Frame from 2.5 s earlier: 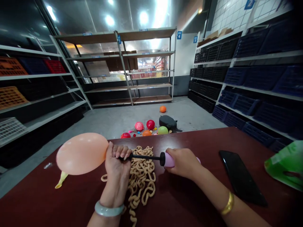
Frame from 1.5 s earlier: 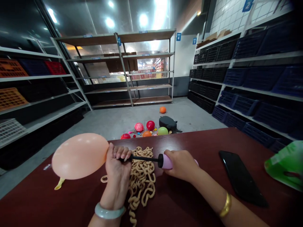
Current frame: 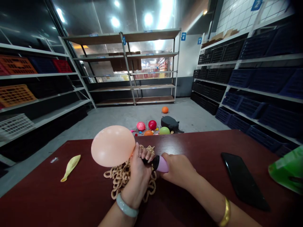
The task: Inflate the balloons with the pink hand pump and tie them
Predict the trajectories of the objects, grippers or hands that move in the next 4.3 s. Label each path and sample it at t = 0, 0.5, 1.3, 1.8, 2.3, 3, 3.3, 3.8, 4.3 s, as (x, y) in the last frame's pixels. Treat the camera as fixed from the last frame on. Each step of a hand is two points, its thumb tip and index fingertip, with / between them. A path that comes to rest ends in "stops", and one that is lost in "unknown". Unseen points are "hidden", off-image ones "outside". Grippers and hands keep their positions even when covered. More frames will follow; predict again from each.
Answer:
peach balloon: (113, 146) (77, 150) (70, 150) (107, 149) (74, 146) (106, 149) (72, 150) (92, 150) (79, 146)
left hand: (140, 142)/(140, 155) (114, 139)/(112, 152) (113, 138)/(111, 151) (136, 143)/(139, 156) (113, 138)/(113, 151) (139, 144)/(143, 157) (120, 139)/(119, 152) (129, 141)/(130, 154) (125, 140)/(125, 155)
right hand: (162, 171)/(165, 162) (167, 167)/(168, 159) (166, 165)/(168, 158) (167, 167)/(168, 159) (165, 165)/(168, 158) (163, 170)/(166, 161) (164, 164)/(167, 158) (168, 165)/(169, 156) (161, 171)/(164, 163)

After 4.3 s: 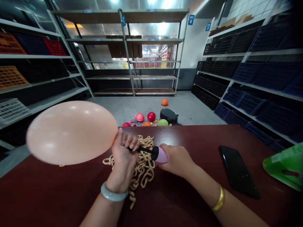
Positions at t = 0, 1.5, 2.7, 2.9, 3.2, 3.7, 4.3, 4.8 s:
peach balloon: (72, 132) (75, 135) (87, 138) (102, 135) (75, 132) (74, 138) (74, 128) (64, 142)
pink hand pump: (163, 155) (168, 152) (168, 153) (166, 155) (164, 153) (168, 152) (164, 153) (169, 150)
left hand: (123, 129)/(122, 144) (117, 129)/(116, 143) (131, 132)/(132, 145) (140, 133)/(142, 148) (124, 129)/(124, 142) (120, 129)/(120, 143) (125, 129)/(124, 143) (117, 129)/(117, 142)
right hand: (159, 161)/(162, 153) (165, 158)/(168, 150) (164, 158)/(167, 150) (161, 162)/(165, 152) (161, 159)/(164, 152) (165, 158)/(168, 150) (160, 160)/(163, 152) (167, 157)/(169, 149)

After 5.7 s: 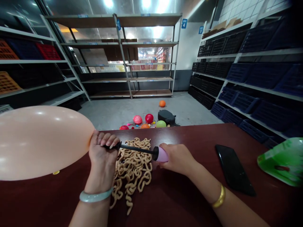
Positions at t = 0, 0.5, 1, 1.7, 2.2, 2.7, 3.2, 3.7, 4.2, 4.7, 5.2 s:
peach balloon: (43, 143) (93, 139) (44, 146) (89, 142) (41, 150) (85, 140) (63, 135) (66, 148) (90, 141) (77, 142) (102, 123)
pink hand pump: (162, 154) (162, 156) (162, 154) (163, 156) (162, 154) (163, 155) (162, 155) (165, 154) (165, 158) (166, 154) (182, 147)
left hand: (102, 130)/(100, 144) (135, 136)/(137, 148) (104, 132)/(103, 145) (136, 137)/(139, 150) (101, 131)/(100, 145) (131, 135)/(133, 147) (118, 131)/(119, 145) (118, 133)/(119, 144) (137, 136)/(139, 148) (124, 134)/(127, 142) (135, 132)/(136, 139)
right hand: (161, 162)/(163, 152) (158, 164)/(162, 153) (160, 161)/(163, 153) (158, 164)/(161, 154) (159, 162)/(162, 153) (159, 162)/(163, 153) (158, 161)/(161, 152) (162, 160)/(165, 152) (156, 163)/(155, 146) (160, 157)/(157, 144) (175, 148)/(175, 138)

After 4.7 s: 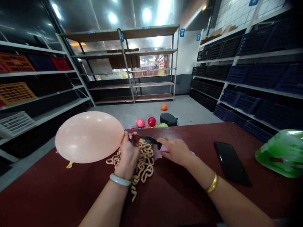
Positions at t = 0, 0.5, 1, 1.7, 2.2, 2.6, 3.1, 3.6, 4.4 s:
peach balloon: (89, 137) (111, 120) (157, 114) (160, 103) (144, 95) (121, 96) (115, 114) (114, 100) (143, 112)
pink hand pump: (166, 148) (182, 143) (188, 149) stops
left hand: (128, 131)/(131, 138) (138, 129)/(139, 135) (165, 145)/(163, 153) (155, 140)/(162, 141) (149, 135)/(148, 140) (116, 127)/(115, 132) (116, 126)/(118, 131) (123, 127)/(125, 131) (140, 131)/(141, 134)
right hand: (161, 151)/(158, 140) (175, 145)/(175, 136) (154, 148)/(151, 141) (154, 140)/(156, 139) (144, 129)/(145, 128) (128, 134)/(130, 133) (134, 140)/(137, 140) (143, 122)/(144, 123) (142, 136)/(141, 137)

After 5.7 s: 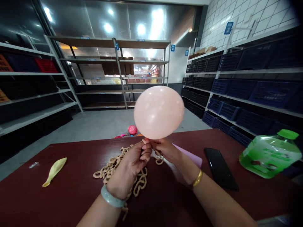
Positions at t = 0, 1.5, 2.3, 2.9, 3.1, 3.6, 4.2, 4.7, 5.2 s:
peach balloon: (159, 112) (146, 122) (146, 119) (150, 120) (143, 118) (145, 119) (143, 124) (140, 124) (146, 120)
short beige cord: (153, 153) (149, 153) (151, 147) (148, 149) (147, 148) (149, 151) (153, 146) (155, 140) hidden
left hand: (151, 143)/(146, 143) (148, 148)/(149, 150) (148, 144)/(151, 146) (149, 146)/(152, 147) (149, 146)/(152, 146) (148, 147)/(151, 148) (150, 145)/(153, 148) (152, 145)/(154, 150) (146, 145)/(149, 146)
right hand: (149, 144)/(146, 142) (151, 146)/(151, 148) (152, 142)/(151, 143) (151, 145)/(150, 148) (151, 145)/(150, 147) (151, 145)/(148, 145) (158, 138)/(156, 140) (158, 134)/(157, 136) (146, 141)/(147, 142)

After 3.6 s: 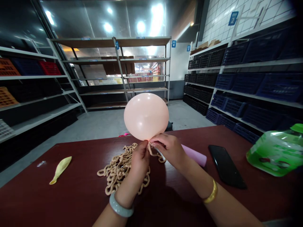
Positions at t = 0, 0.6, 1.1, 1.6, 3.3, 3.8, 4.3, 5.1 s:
peach balloon: (146, 117) (144, 122) (141, 122) (147, 118) hidden hidden hidden hidden
pink hand pump: (191, 154) (191, 154) (191, 154) (191, 154) (191, 154) (191, 154) (191, 154) (157, 147)
yellow balloon: (62, 168) (62, 168) (62, 168) (62, 168) (34, 168) (104, 134) (137, 141) (117, 141)
short beige cord: (151, 149) (156, 145) (157, 138) hidden hidden hidden hidden hidden
left hand: (150, 146)/(154, 147) (152, 143)/(155, 146) (154, 143)/(157, 149) (149, 143)/(152, 144) (87, 141)/(88, 138) (111, 134)/(128, 141) (138, 138)/(140, 137) (119, 137)/(121, 135)
right hand: (153, 143)/(150, 143) (160, 136)/(158, 138) (160, 132)/(159, 134) (148, 140)/(149, 140) (54, 178)/(55, 179) (112, 131)/(110, 132) (145, 141)/(142, 140) (152, 154)/(158, 144)

